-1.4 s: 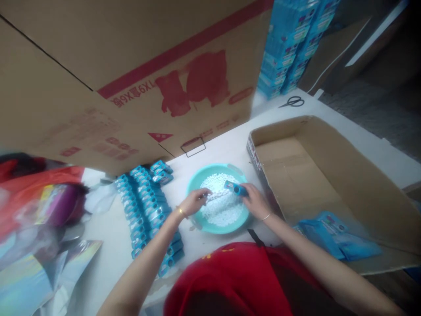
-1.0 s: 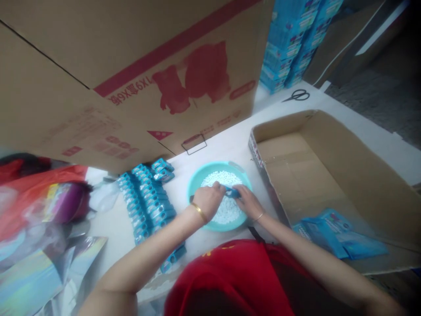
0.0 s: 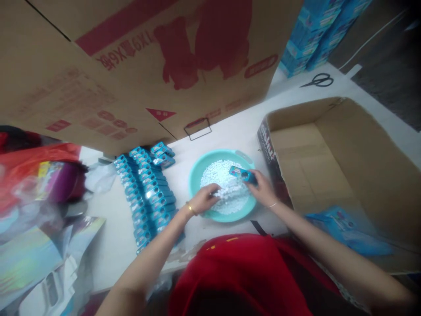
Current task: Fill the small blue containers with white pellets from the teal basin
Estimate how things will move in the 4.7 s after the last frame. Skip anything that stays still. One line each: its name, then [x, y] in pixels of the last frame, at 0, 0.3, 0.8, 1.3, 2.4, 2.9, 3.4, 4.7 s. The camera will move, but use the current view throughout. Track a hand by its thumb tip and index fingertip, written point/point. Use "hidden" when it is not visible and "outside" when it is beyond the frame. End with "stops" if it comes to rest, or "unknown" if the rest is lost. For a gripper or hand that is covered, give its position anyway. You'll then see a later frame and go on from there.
metal scoop: [225, 190] [227, 186] [217, 176] [226, 199] [234, 182] [168, 164] [210, 182] [227, 185]
small blue container: [243, 175] [236, 186] [241, 177] [243, 174] [247, 190] [170, 167] [168, 164] [168, 164]
small blue container: hidden hidden hidden hidden [365, 221] [324, 218] [288, 216] [264, 187]
left hand: [220, 198]/[222, 193] [220, 191]/[223, 188] [212, 182]/[214, 180] [227, 201]/[228, 197] [232, 195]/[231, 186] [168, 170]/[164, 165] [206, 191]/[205, 185] [215, 189]/[222, 187]
right hand: [247, 182]/[247, 173] [244, 191]/[237, 181] [245, 185]/[244, 175] [246, 183]/[248, 173] [268, 201]/[275, 176] unknown

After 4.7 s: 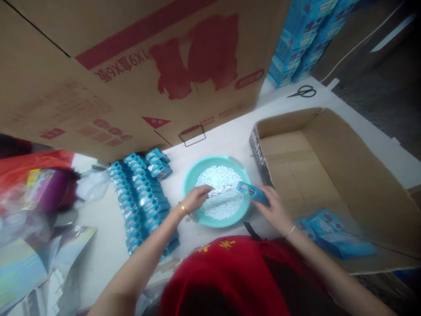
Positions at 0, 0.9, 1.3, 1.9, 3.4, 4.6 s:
metal scoop: [220, 190] [213, 181] [216, 185] [222, 193] [215, 188] hidden
small blue container: [252, 192] [241, 182] [244, 179] [233, 189] [241, 179] [240, 179]
left hand: [208, 195]/[215, 192] [205, 186]/[208, 184] [221, 208]/[227, 204] [211, 198]/[216, 196] [206, 199]/[208, 196] [224, 204]/[226, 199]
right hand: [255, 200]/[254, 189] [243, 191]/[245, 180] [245, 188]/[249, 178] [241, 197]/[234, 187] [244, 190]/[239, 179] [242, 187]/[245, 178]

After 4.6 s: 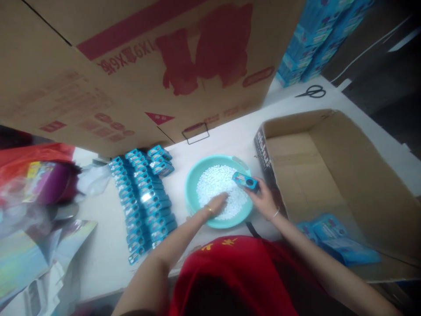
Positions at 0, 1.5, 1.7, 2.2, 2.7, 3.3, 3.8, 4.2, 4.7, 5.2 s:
metal scoop: hidden hidden [226, 202] [231, 194] [236, 191] [168, 164] [193, 171] [226, 183] [227, 196] [228, 192]
small blue container: [245, 181] [246, 178] [247, 179] [237, 193] [240, 199] [175, 169] [170, 175] stops
small blue container: [330, 228] [330, 228] [330, 228] [330, 228] [330, 228] [339, 235] [325, 215] [308, 190] [260, 188] [238, 194]
left hand: [226, 204]/[229, 199] [224, 207]/[230, 202] [223, 207]/[226, 201] [218, 203]/[222, 200] [227, 207]/[229, 190] [172, 173]/[167, 171] [188, 178]/[187, 174] [220, 189]/[225, 187] [215, 199]/[222, 198] [218, 194]/[221, 196]
right hand: [247, 189]/[250, 179] [247, 186]/[250, 176] [248, 188]/[251, 177] [244, 200]/[236, 190] [240, 205]/[238, 193] [328, 204]/[348, 209] unknown

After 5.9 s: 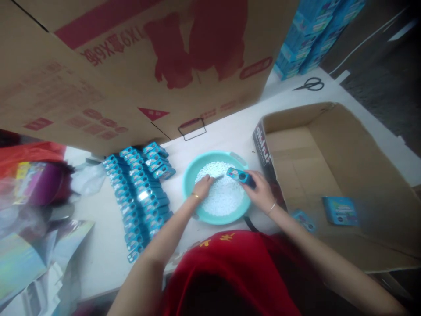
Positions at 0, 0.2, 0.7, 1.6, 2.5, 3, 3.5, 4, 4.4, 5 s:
metal scoop: [217, 178] [223, 190] [221, 192] [219, 177] [219, 186] [210, 171] [212, 178] [216, 187] [224, 182] [220, 186]
small blue container: [239, 176] [242, 175] [239, 177] [238, 174] [229, 183] [234, 178] [235, 174] [229, 180] [230, 181] [235, 174]
left hand: [209, 186]/[215, 184] [218, 197]/[224, 194] [213, 201]/[217, 195] [210, 185]/[214, 183] [206, 188]/[213, 189] [202, 178]/[206, 177] [216, 201]/[222, 200] [201, 192]/[211, 190] [217, 190]/[217, 186] [219, 203]/[225, 200]
right hand: [244, 184]/[243, 174] [244, 182]/[246, 172] [244, 184]/[243, 174] [240, 181]/[240, 172] [236, 190]/[230, 180] [237, 185]/[235, 175] [237, 181]/[238, 172] [236, 187]/[231, 177] [236, 188]/[230, 178] [236, 181]/[237, 171]

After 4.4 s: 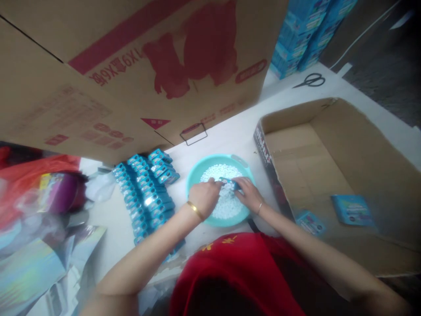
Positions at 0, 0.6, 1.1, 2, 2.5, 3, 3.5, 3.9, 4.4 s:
metal scoop: [224, 184] [220, 189] [218, 192] [224, 182] [165, 178] [203, 179] [212, 187] [221, 194] [227, 188]
small blue container: [230, 183] [236, 176] [230, 182] [219, 188] [171, 183] stops
small blue container: [310, 223] [310, 223] [310, 223] [310, 223] [294, 217] [279, 212] [265, 207] [255, 186] [233, 189]
left hand: [217, 192]/[217, 189] [223, 205]/[229, 202] [210, 199]/[212, 196] [216, 191]/[217, 188] [166, 188]/[163, 185] [195, 186]/[198, 182] [221, 203]/[227, 202] [210, 198]/[217, 195] [220, 193]/[221, 190]
right hand: [237, 190]/[230, 180] [236, 182]/[236, 173] [236, 188]/[231, 179] [285, 188]/[288, 177] unknown

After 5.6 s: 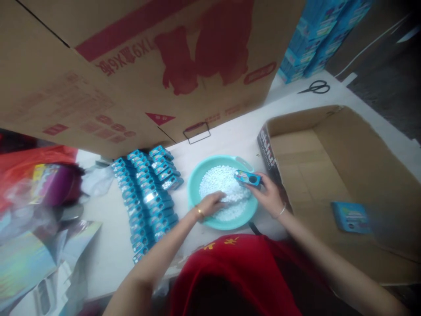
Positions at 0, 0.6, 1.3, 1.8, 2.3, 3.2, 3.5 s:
metal scoop: [231, 199] [229, 188] [228, 190] [227, 192] [215, 175] [225, 199] [230, 187]
small blue container: [248, 178] [233, 189] [246, 174] [235, 185] [238, 183] [238, 182] [234, 188]
left hand: [226, 204]/[227, 199] [221, 194]/[222, 195] [226, 205]/[231, 199] [216, 201]/[222, 195] [209, 185]/[213, 182] [217, 205]/[222, 199] [220, 195]/[223, 192]
right hand: [248, 186]/[251, 175] [240, 195]/[232, 187] [246, 182]/[249, 172] [243, 193]/[237, 182] [242, 189]/[240, 179] [243, 188]/[240, 178] [239, 193]/[232, 185]

